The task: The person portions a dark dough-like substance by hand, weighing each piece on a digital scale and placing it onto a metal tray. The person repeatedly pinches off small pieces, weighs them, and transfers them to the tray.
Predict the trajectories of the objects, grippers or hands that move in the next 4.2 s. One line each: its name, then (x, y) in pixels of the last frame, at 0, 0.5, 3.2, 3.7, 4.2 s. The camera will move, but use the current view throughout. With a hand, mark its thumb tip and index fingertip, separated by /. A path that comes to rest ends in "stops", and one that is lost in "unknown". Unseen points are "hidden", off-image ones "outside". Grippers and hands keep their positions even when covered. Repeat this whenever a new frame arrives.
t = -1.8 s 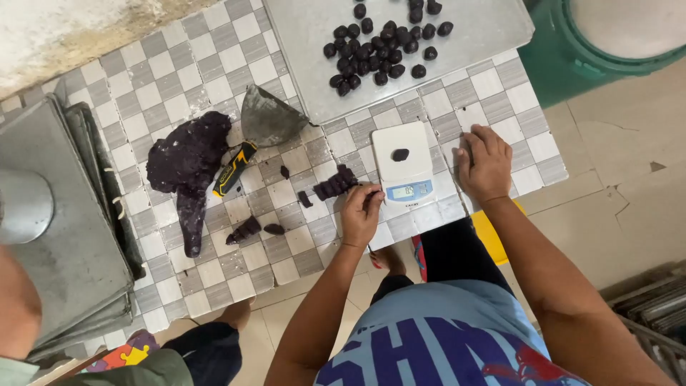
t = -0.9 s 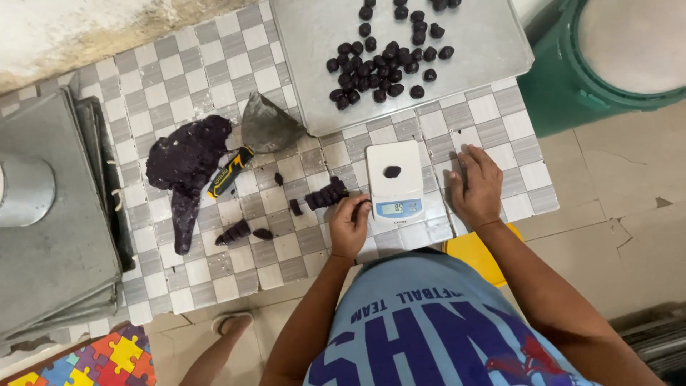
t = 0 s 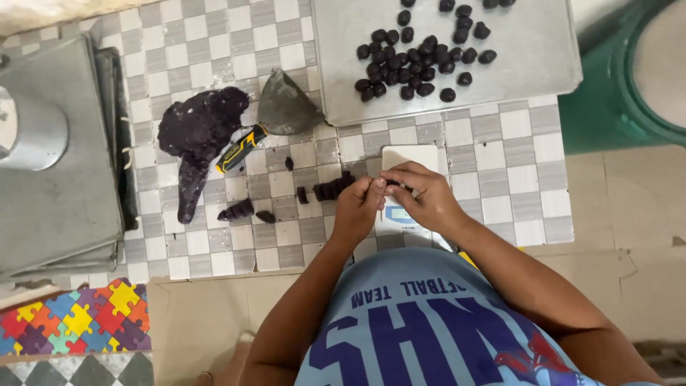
dark purple dough lump: (392, 184) (406, 165) stops
left hand: (379, 178)/(384, 196) (367, 182)/(373, 194) (368, 208)/(371, 200) (364, 208)/(366, 198) (384, 190)/(386, 192)
right hand: (388, 186)/(380, 173) (430, 173)/(423, 162) unknown

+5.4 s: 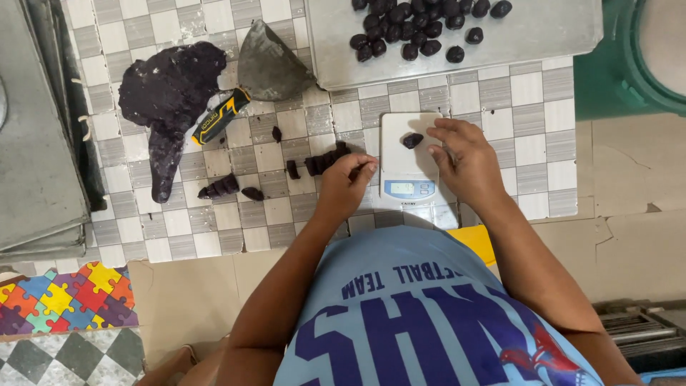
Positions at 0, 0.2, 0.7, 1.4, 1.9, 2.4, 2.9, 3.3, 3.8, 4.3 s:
dark purple dough lump: (412, 140) (412, 140) (381, 197) (422, 145) hidden hidden hidden hidden hidden hidden
small dark dough scrap: (357, 172) (360, 173) (366, 178) (376, 187) (376, 187) hidden hidden hidden hidden hidden
dark purple dough piece: hidden hidden hidden hidden hidden (385, 173) (413, 138) (413, 138) (413, 138) (401, 152)
left hand: (373, 161)/(376, 160) (375, 164)/(377, 166) (378, 133)/(398, 112) (355, 161)/(328, 121) (347, 171)/(342, 150) (392, 183)/(378, 154) (376, 187)/(362, 168) (381, 176)/(378, 176) (330, 146)/(335, 139) (283, 149)/(268, 131)
right hand: (433, 147)/(428, 132) (432, 148)/(427, 132) (380, 203)/(367, 163) (461, 105)/(422, 111) (393, 167)/(392, 131) (384, 176)/(378, 158) (434, 154)/(433, 132) (441, 157)/(441, 135) (439, 157)/(434, 133) (396, 166)/(391, 157)

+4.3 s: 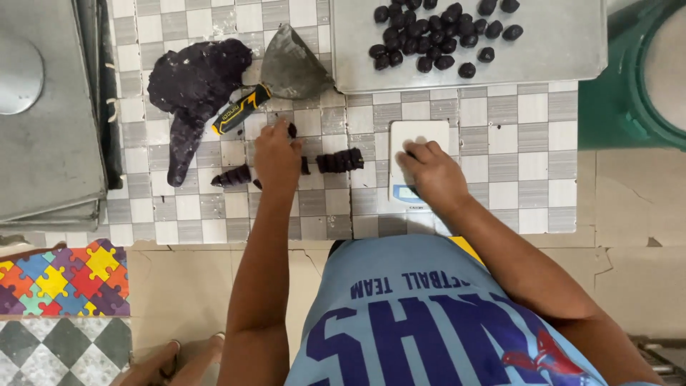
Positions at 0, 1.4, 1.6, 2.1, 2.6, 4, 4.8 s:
dark purple dough piece: (411, 154) (433, 147) (433, 147) (383, 192) (428, 181) hidden hidden
dark purple dough slice: (304, 165) (304, 165) (304, 165) (304, 165) (304, 165) (304, 165) (415, 159)
left hand: (298, 143)/(285, 125) (371, 199)/(374, 194) (371, 195)/(374, 190) (353, 131)/(393, 128) (402, 145)/(452, 107) (358, 189)/(360, 187) (357, 170)/(356, 152)
right hand: (405, 168)/(400, 159) (460, 148)/(456, 130) (452, 151)/(450, 132) (385, 196)/(371, 159) (448, 178)/(450, 104) (450, 157)/(459, 131) (424, 159)/(420, 145)

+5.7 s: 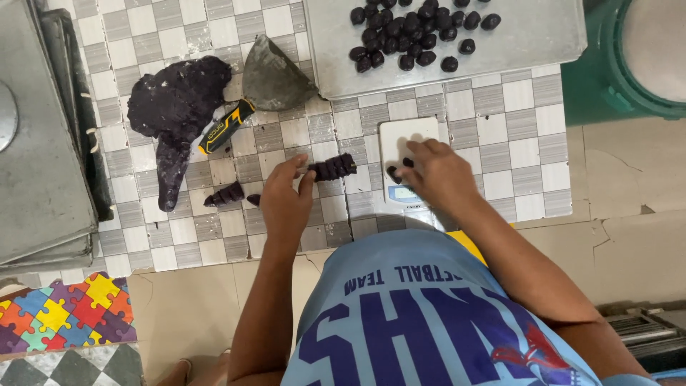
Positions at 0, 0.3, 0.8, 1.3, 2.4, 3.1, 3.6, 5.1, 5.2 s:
dark purple dough slice: (407, 163) (365, 183) (376, 172) hidden hidden hidden hidden hidden hidden
dark purple dough chunk: hidden hidden hidden hidden hidden (385, 184) (416, 157) stops
left hand: (312, 172)/(306, 159) (341, 154)/(357, 142) (302, 155)/(308, 146) (360, 165)/(393, 120) (311, 188)/(303, 163) (389, 194)/(370, 167) (324, 186)/(317, 158) (334, 186)/(320, 157) (337, 184)/(323, 157)
right hand: (407, 173)/(409, 149) (377, 181)/(369, 174) (381, 182)/(377, 165) (345, 223)/(326, 168) (464, 96)/(501, 14) (395, 172)/(374, 161) (425, 161)/(428, 125) (425, 169)/(428, 140) (416, 181)/(423, 142)

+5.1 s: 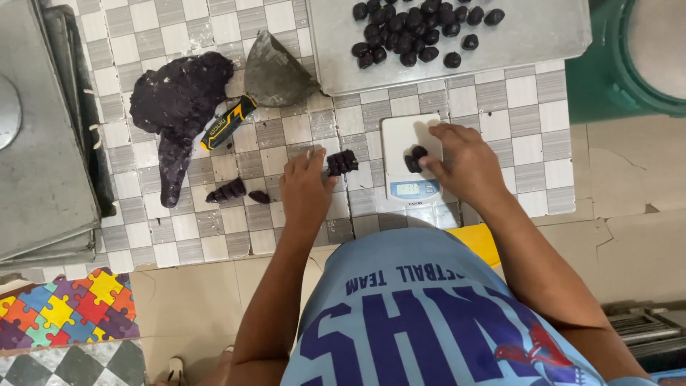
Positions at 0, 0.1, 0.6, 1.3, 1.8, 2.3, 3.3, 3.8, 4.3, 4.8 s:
dark purple dough chunk: (419, 153) (419, 153) (417, 154) (408, 167) (410, 158) (409, 158) (414, 149) (415, 149) (389, 170) (415, 147)
left hand: (336, 180)/(322, 152) (339, 178)/(325, 151) (366, 176)/(355, 153) (385, 164)/(384, 164) (340, 167)/(338, 159) (351, 174)/(350, 169) (352, 168)/(354, 156) (357, 176)/(357, 169) (387, 172)/(385, 165) (360, 167)/(355, 165)
right hand: (428, 163)/(430, 134) (418, 175)/(426, 136) (410, 179)/(421, 144) (404, 171)/(401, 159) (443, 149)/(442, 131) (415, 164)/(413, 140) (428, 152)/(424, 135) (436, 146)/(435, 129) (393, 175)/(391, 162) (423, 163)/(418, 144)

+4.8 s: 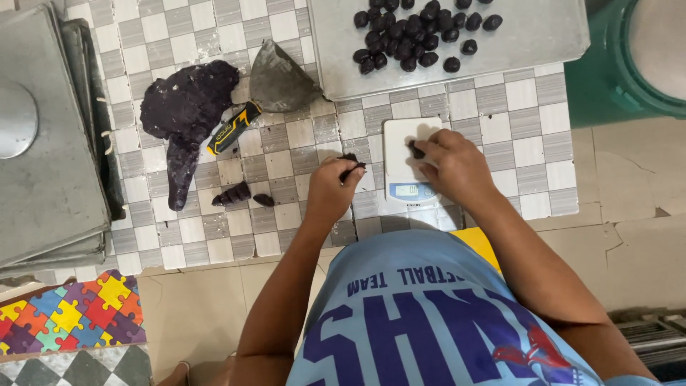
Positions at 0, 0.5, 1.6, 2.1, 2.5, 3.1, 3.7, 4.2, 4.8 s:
dark purple dough chunk: (416, 149) (416, 149) (406, 155) (398, 160) (416, 141) (418, 140) (413, 149) (406, 158) hidden
left hand: (362, 170)/(357, 168) (369, 179)/(364, 172) (365, 180)/(362, 176) (377, 175)/(371, 171) (362, 188)/(360, 186) (352, 178)/(353, 165) (338, 141)/(379, 117) (336, 122)/(401, 83) (347, 186)/(337, 161)
right hand: (424, 165)/(419, 147) (431, 158)/(430, 140) (407, 163)/(408, 148) (403, 169)/(400, 156) (432, 153)/(432, 136) (413, 146)/(422, 126) (349, 216)/(335, 180) (430, 153)/(414, 83) (419, 34)/outside

